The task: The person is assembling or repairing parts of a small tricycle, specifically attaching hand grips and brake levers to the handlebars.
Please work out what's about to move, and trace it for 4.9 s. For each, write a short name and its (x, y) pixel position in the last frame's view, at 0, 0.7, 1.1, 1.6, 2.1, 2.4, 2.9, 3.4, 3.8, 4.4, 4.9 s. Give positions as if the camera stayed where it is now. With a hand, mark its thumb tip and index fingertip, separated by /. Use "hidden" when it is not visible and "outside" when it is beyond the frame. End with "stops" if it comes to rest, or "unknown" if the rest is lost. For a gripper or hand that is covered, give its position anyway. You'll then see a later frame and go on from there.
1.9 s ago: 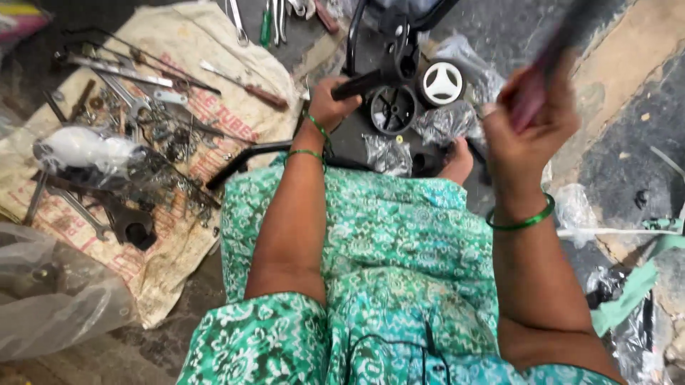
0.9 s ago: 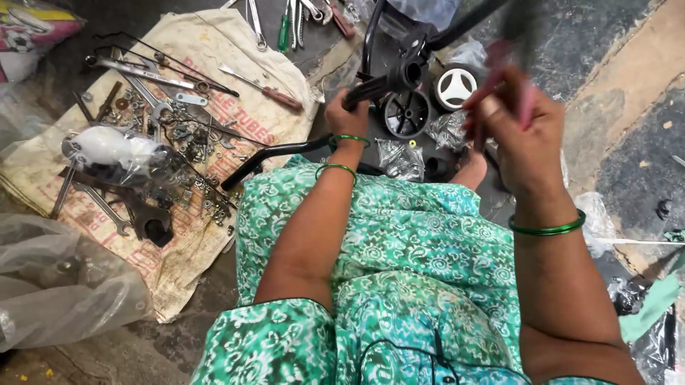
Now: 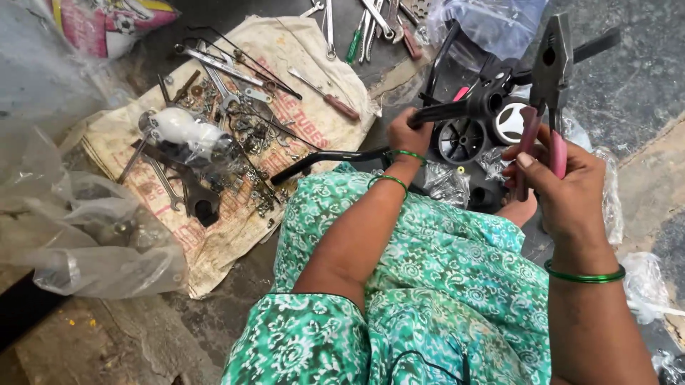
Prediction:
pink-handled pliers: (547, 102) (546, 108) (536, 105) (567, 92) (533, 103) (539, 104) (566, 105) (486, 102) (520, 104) (504, 106) (478, 116)
left hand: (430, 113)/(419, 120) (430, 112)/(420, 118) (432, 111)/(420, 120) (432, 111)/(421, 119) (429, 108)/(416, 105) (430, 111)/(419, 104) (423, 116)/(414, 120) (423, 112)/(415, 114) (417, 110)/(408, 114) (416, 110)/(406, 114) (413, 110)/(403, 117)
right hand: (523, 157)/(525, 124) (533, 165)/(526, 130) (531, 148)/(530, 124) (536, 139)/(535, 112) (521, 157)/(518, 122) (524, 160)/(518, 132) (543, 141)/(538, 124) (497, 145)/(492, 138) (500, 139)/(492, 132) (492, 141)/(483, 133) (481, 136)/(479, 126)

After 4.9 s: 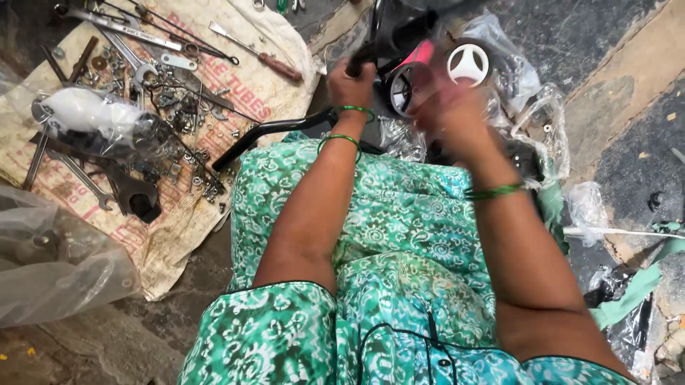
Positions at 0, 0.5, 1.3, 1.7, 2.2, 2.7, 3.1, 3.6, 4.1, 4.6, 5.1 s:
pink-handled pliers: (426, 59) (435, 39) (418, 48) (404, 47) (412, 46) (439, 34) (394, 52) (399, 52) (575, 112) (525, 142) outside
black handlebar with brake lever: (346, 87) (337, 90) (344, 86) (341, 91) (337, 91) (340, 86) (337, 89) (334, 93) (358, 87) (383, 104) (383, 134)
left hand: (360, 60)/(351, 69) (356, 62)/(349, 67) (359, 61)/(352, 68) (359, 62)/(351, 68) (354, 63)/(346, 68) (349, 61)/(344, 68) (356, 65)/(347, 67) (355, 66)/(345, 67) (401, 73)/(393, 54) (406, 122)/(432, 94) (419, 166)/(436, 145)
right hand: (432, 82)/(429, 70) (435, 78)/(429, 77) (432, 79)/(429, 67) (424, 80)/(423, 83) (408, 93)/(405, 97) (425, 90)/(419, 89) (409, 75)/(410, 78) (392, 90)/(389, 90) (552, 129)/(562, 118) (502, 158)/(515, 160) (399, 3)/outside

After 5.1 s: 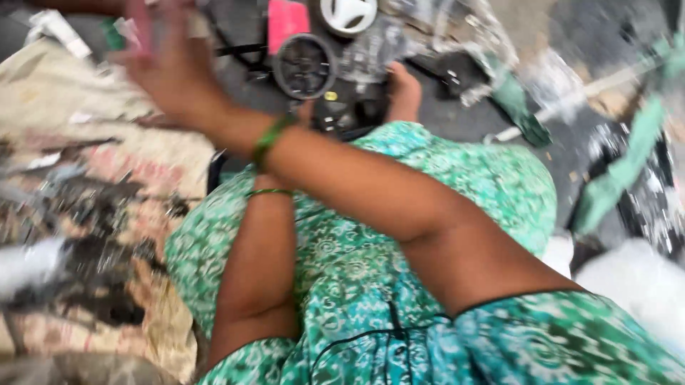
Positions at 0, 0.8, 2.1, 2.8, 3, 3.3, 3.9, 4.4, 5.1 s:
black handlebar with brake lever: (262, 141) (249, 137) (241, 131) (204, 141) (152, 126) (147, 102) (246, 100) (231, 113) (252, 107)
black parts in clear plastic bag: (372, 53) (372, 53) (474, 52) (436, 69) stops
pink handlebar grip: (296, 21) (296, 21) (296, 21) (296, 21) (296, 21) (296, 21) (296, 21) outside (397, 80)
pink grip in clear plastic wrapper: (278, 25) (278, 25) (278, 25) (278, 25) (278, 25) (278, 25) (278, 25) outside (388, 61)
left hand: (316, 143)/(320, 112) (288, 148)/(283, 104) (301, 151)/(275, 98) (275, 127)/(244, 97) (178, 64)/(189, 83) (171, 39)/(185, 65) (287, 77)/(272, 76) (296, 80)/(277, 73) (341, 91)/(340, 69)
right hand: (119, 60)/outside (231, 159)/(195, 122) (522, 33)/(521, 44) (404, 18)/outside outside (383, 54)/(382, 20) (364, 73)/(361, 50) outside (421, 74)/(429, 69)

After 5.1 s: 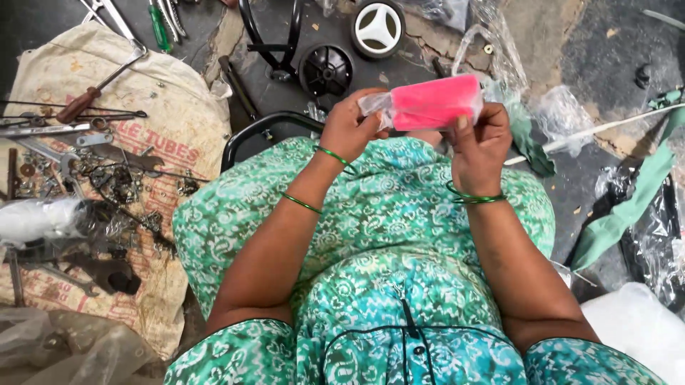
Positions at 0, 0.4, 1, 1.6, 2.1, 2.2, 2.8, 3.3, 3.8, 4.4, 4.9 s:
pink handlebar grip: (436, 111) (401, 166) (409, 173) (394, 167) (396, 166) (397, 163) (393, 184) (401, 180) (414, 229) (401, 185) (394, 184)
pink grip in clear plastic wrapper: (431, 93) (397, 156) (400, 167) (386, 163) (389, 160) (391, 157) (390, 176) (395, 182) (398, 223) (394, 184) (383, 180)
left hand: (385, 115)/(387, 94) (397, 165)/(400, 164) (395, 172)/(385, 176) (399, 188)/(387, 194) (386, 176)/(370, 183) (393, 176)/(369, 171) (388, 180)/(378, 181) (352, 133)/(345, 138) (405, 211)/(421, 157) (395, 193)/(402, 167) (399, 187)/(392, 168)
right hand: (466, 113)/(475, 110) (438, 165)/(453, 147) (427, 165)/(426, 164) (415, 170)/(413, 166) (414, 164)/(413, 159) (412, 166)/(409, 163) (403, 178)/(403, 172) (396, 237)/(393, 236) (449, 178)/(442, 173) (428, 184)/(431, 171) (420, 213)/(410, 213)

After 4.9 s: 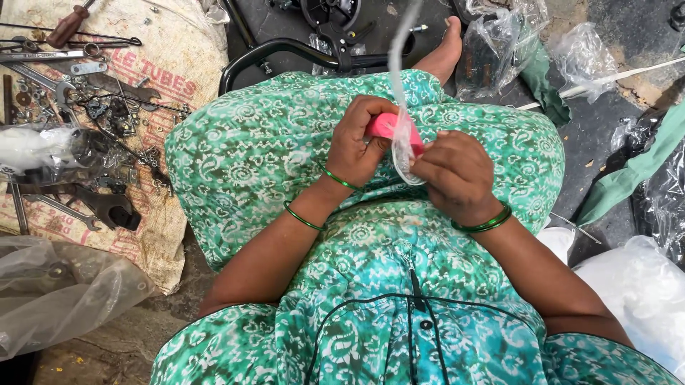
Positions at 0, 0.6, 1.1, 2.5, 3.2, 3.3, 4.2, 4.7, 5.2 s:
black handlebar with brake lever: (287, 45) (287, 45) (287, 45) (287, 45) (287, 45) (287, 45) (287, 45) (287, 45) (272, 63)
pink handlebar grip: (397, 132) (397, 132) (401, 125) (382, 107) (385, 127) (398, 119) (473, 88) (551, 70) (459, 99)
pink grip in clear plastic wrapper: (385, 126) (390, 125) (391, 115) (380, 119) (377, 128) (382, 124) (410, 129) (430, 28) outside
left hand: (403, 136)/(396, 113) (385, 135)/(383, 114) (388, 128)/(381, 130) (383, 138)/(376, 148) (392, 139)/(377, 106) (387, 147)/(382, 100) (377, 140)/(383, 121) (387, 76)/(384, 24) (298, 87)/(307, 69)
right hand: (424, 166)/(413, 166) (403, 185)/(385, 165) (405, 146)/(409, 131) (420, 99)/(428, 93) (405, 136)/(402, 117) (416, 127)/(412, 112) (530, 97)/(528, 92) (594, 51)/(591, 26) (444, 115)/(460, 69)

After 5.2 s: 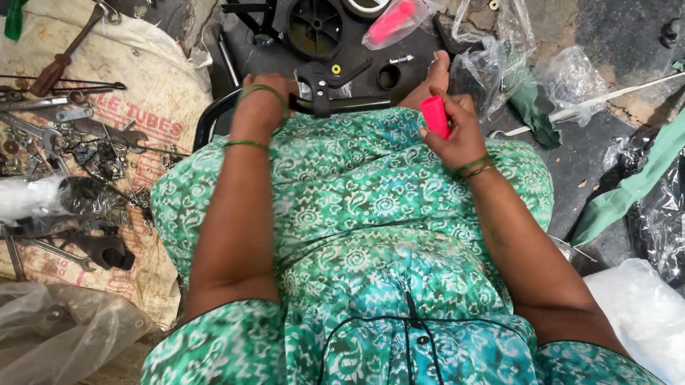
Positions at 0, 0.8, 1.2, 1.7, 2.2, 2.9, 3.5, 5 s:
black handlebar with brake lever: (257, 94) (252, 98) (250, 93) (252, 92) (249, 88) (242, 85) (238, 77) (238, 74)
pink handlebar grip: (436, 117) (421, 107) (416, 102) (413, 105) (405, 98) (393, 112) (397, 106) (387, 94)
left hand: (284, 114)/(292, 96) (298, 119)/(300, 98) (298, 117)/(303, 96) (300, 111)/(302, 95) (299, 107)/(301, 90) (298, 109)/(305, 97) (302, 102)/(305, 91) (304, 94)/(305, 87)
right hand: (424, 133)/(433, 89) (414, 114)/(405, 90) (411, 109)/(401, 89) (389, 124)/(395, 90) (378, 126)/(398, 84) (365, 132)/(385, 116) (368, 118)/(401, 109) (362, 128)/(392, 119)

